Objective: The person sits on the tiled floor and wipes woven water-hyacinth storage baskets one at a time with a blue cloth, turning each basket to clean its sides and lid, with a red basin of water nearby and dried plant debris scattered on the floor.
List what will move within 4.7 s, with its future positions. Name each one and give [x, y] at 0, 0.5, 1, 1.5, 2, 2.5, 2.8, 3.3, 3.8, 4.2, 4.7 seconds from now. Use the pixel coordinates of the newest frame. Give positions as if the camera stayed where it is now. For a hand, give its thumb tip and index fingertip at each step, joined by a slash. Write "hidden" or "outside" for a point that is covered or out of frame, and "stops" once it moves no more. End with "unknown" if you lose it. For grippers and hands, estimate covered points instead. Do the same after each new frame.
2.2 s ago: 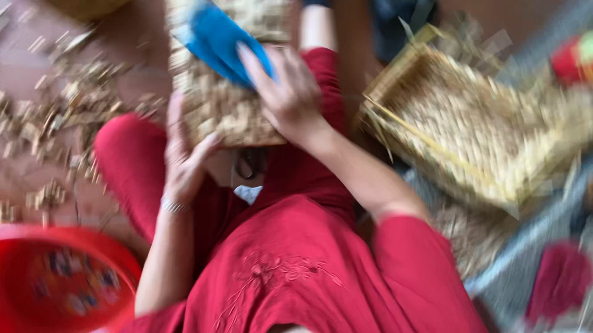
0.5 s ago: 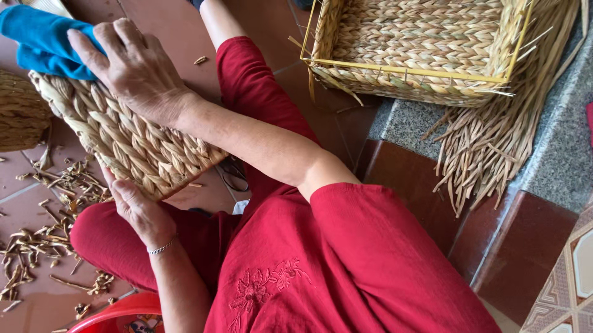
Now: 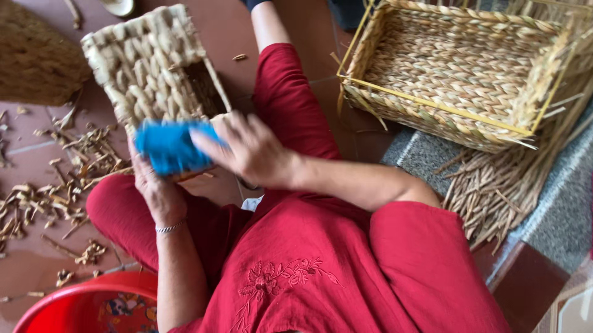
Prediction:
woven basket with handle cutouts: [156, 83] [178, 80] [189, 80] [169, 107] [180, 137] [176, 128] [191, 90] [196, 84] [190, 87] [200, 82] [195, 82]
blue cloth: [178, 146] [183, 124] [186, 3] [179, 24] [241, 77] [233, 43] [249, 4] [148, 110] outside [165, 109] [155, 127]
left hand: [140, 157]/[134, 135] [152, 142]/[145, 119] [166, 137]/[154, 116] [173, 130]/[121, 108] [138, 157]/[95, 141] [90, 166]/[72, 152] [108, 146]/[124, 124] [144, 146]/[125, 146] [144, 142]/[130, 141] [145, 147]/[134, 143] [138, 150]/[134, 144]
right hand: [222, 143]/[195, 128] [232, 136]/[203, 120] outside [192, 32]/[173, 5] [250, 81]/[243, 72] [241, 44]/[236, 42] outside [193, 118]/[168, 101] [231, 34]/[221, 4] [207, 108]/[195, 98] [198, 132]/[175, 118]

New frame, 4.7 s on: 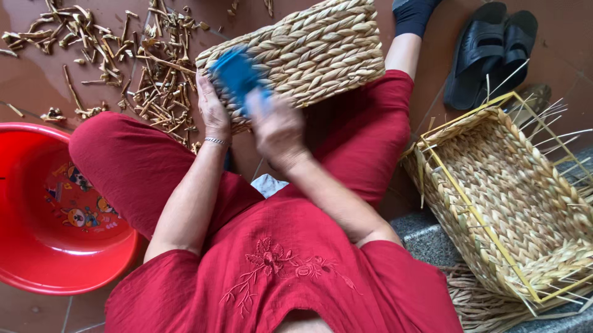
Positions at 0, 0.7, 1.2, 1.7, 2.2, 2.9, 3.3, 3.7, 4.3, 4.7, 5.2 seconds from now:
woven basket with handle cutouts: [292, 60] [292, 64] [290, 62] [309, 47] [308, 58] [301, 69] [286, 86] [275, 88] [270, 87] [278, 79] [271, 72]
blue cloth: [241, 80] [279, 64] [385, 26] [424, 10] [238, 76] [239, 86] [323, 42] [305, 70] [317, 67] [230, 105] [207, 124]
left hand: [201, 78]/[199, 67] [204, 76]/[198, 63] [205, 77]/[201, 65] [220, 75]/[225, 68] [196, 51]/[219, 26] [211, 70]/[219, 56] [212, 74]/[208, 50] [194, 73]/[208, 51] [216, 58]/[217, 57] [205, 55]/[208, 49] [197, 46]/[208, 45]
right hand: [270, 110]/[263, 86] [294, 102]/[294, 78] [387, 43]/[400, 23] [415, 40]/[428, 12] [272, 121]/[277, 84] [270, 124]/[268, 100] [321, 96]/[332, 67] [322, 113]/[328, 85] [318, 105]/[342, 74] [273, 132]/[264, 110] [240, 154]/[230, 128]

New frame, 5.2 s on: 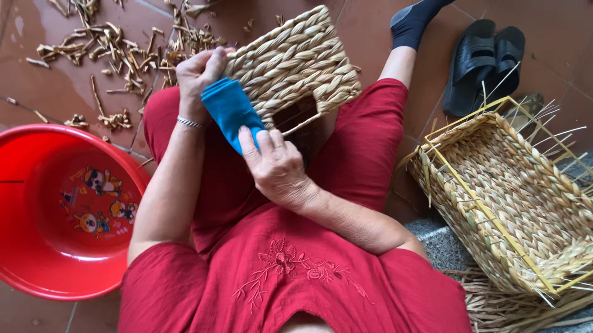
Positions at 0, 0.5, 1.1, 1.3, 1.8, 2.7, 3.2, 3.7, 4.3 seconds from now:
woven basket with handle cutouts: [287, 74] [286, 80] [285, 75] [281, 78] [255, 95] [265, 76] [278, 74] [285, 81] [293, 65]
blue cloth: [233, 113] [296, 46] [380, 35] [359, 51] [327, 62] [348, 43] [240, 80] [375, 43] [385, 30]
left hand: [222, 49]/[231, 50] [225, 47]/[233, 48] [223, 48]/[231, 50] [217, 52]/[224, 50] [177, 75]/[196, 77] [187, 65]/[188, 56] [192, 72]/[185, 60] [201, 77]/[189, 50] [242, 95]/[228, 90]
right hand: [261, 143]/[254, 117] [306, 90]/[312, 61] [380, 48]/[384, 32] [363, 73]/[360, 60] [331, 84]/[336, 66] [353, 78]/[363, 55] [275, 108]/[269, 88] [380, 57]/[379, 48] [381, 59]/[399, 43]

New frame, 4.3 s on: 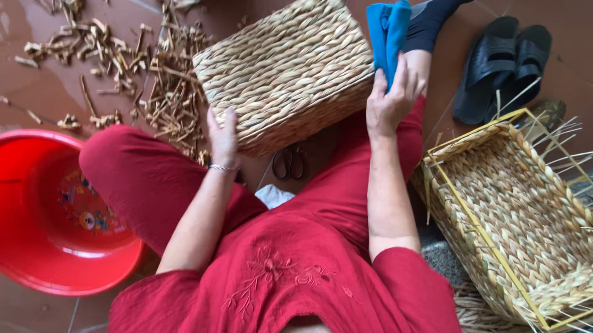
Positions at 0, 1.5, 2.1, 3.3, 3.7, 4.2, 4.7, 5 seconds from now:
woven basket with handle cutouts: [285, 76] [298, 82] [305, 82] [300, 89] [297, 90] [302, 88] [298, 83] [296, 70]
blue cloth: [388, 39] [292, 26] [235, 82] [293, 108] [358, 63] [242, 119] [393, 36] [396, 23]
left hand: [231, 107]/[218, 98] [245, 112]/[249, 103] [252, 116]/[251, 107] [230, 115]/[257, 109] [239, 113]/[256, 110] [222, 118]/[251, 112] [239, 109]/[249, 100] [230, 96]/[238, 92]
right hand: [382, 71]/[403, 54] [324, 52]/[317, 23] [271, 90]/[258, 67] [306, 141]/[301, 122] [370, 93]/[376, 69] [273, 133]/[262, 115] [388, 35]/[392, 25] [404, 44]/[401, 33]

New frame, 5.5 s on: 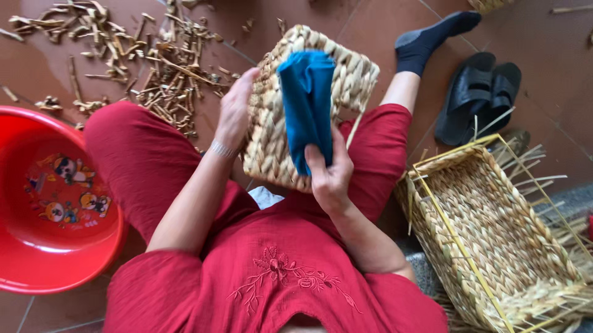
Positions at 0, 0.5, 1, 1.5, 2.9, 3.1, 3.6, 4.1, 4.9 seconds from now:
woven basket with handle cutouts: [306, 109] [295, 92] [292, 98] [283, 98] [285, 75] [279, 69] [289, 65] [300, 64] [278, 86]
blue cloth: [308, 106] [276, 93] [330, 29] [313, 24] outside outside outside [241, 134] [232, 122]
left hand: [247, 83]/[258, 75] [236, 80]/[240, 69] [245, 82]/[252, 78] [242, 78]/[250, 76] [226, 37]/[250, 48] [219, 28]/[243, 36] [237, 27]/[249, 31] [218, 38]/[246, 44] [188, 72]/[213, 74]
right hand: [314, 140]/[324, 115] [294, 141]/[301, 111] [335, 82]/[349, 48] [331, 68]/[342, 40] [332, 37]/[342, 11] [310, 40]/[322, 15] [339, 17]/outside [266, 162]/[257, 135] [274, 149]/[268, 120]

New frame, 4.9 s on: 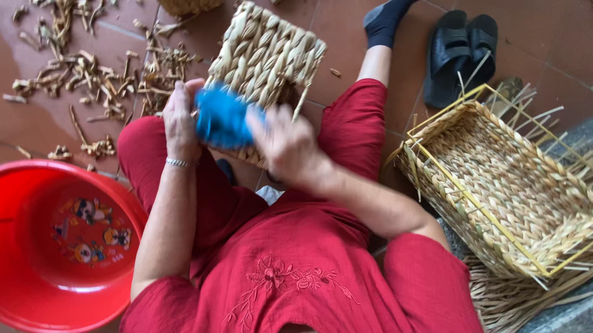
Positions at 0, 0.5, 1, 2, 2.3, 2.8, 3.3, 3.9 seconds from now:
woven basket with handle cutouts: [262, 81] [248, 84] [249, 94] [256, 94] [259, 108] [294, 97] [277, 106] [273, 107]
blue cloth: [225, 118] [210, 135] [283, 28] [333, 35] [319, 38] [273, 95] [316, 57] [351, 53]
left hand: [178, 86]/[201, 85] [156, 91]/[186, 88] [176, 90]/[195, 86] [209, 109]/[212, 99] [205, 119]/[209, 104] [225, 101]/[214, 73] [200, 100]/[199, 90] [188, 105]/[197, 96]
right hand: [269, 136]/[258, 109] [237, 164]/[231, 138] [297, 34]/[301, 13] [328, 39]/[334, 14] [336, 63]/[337, 41] [296, 129]/[303, 103] [316, 89]/[327, 72] [348, 71]/[363, 53]

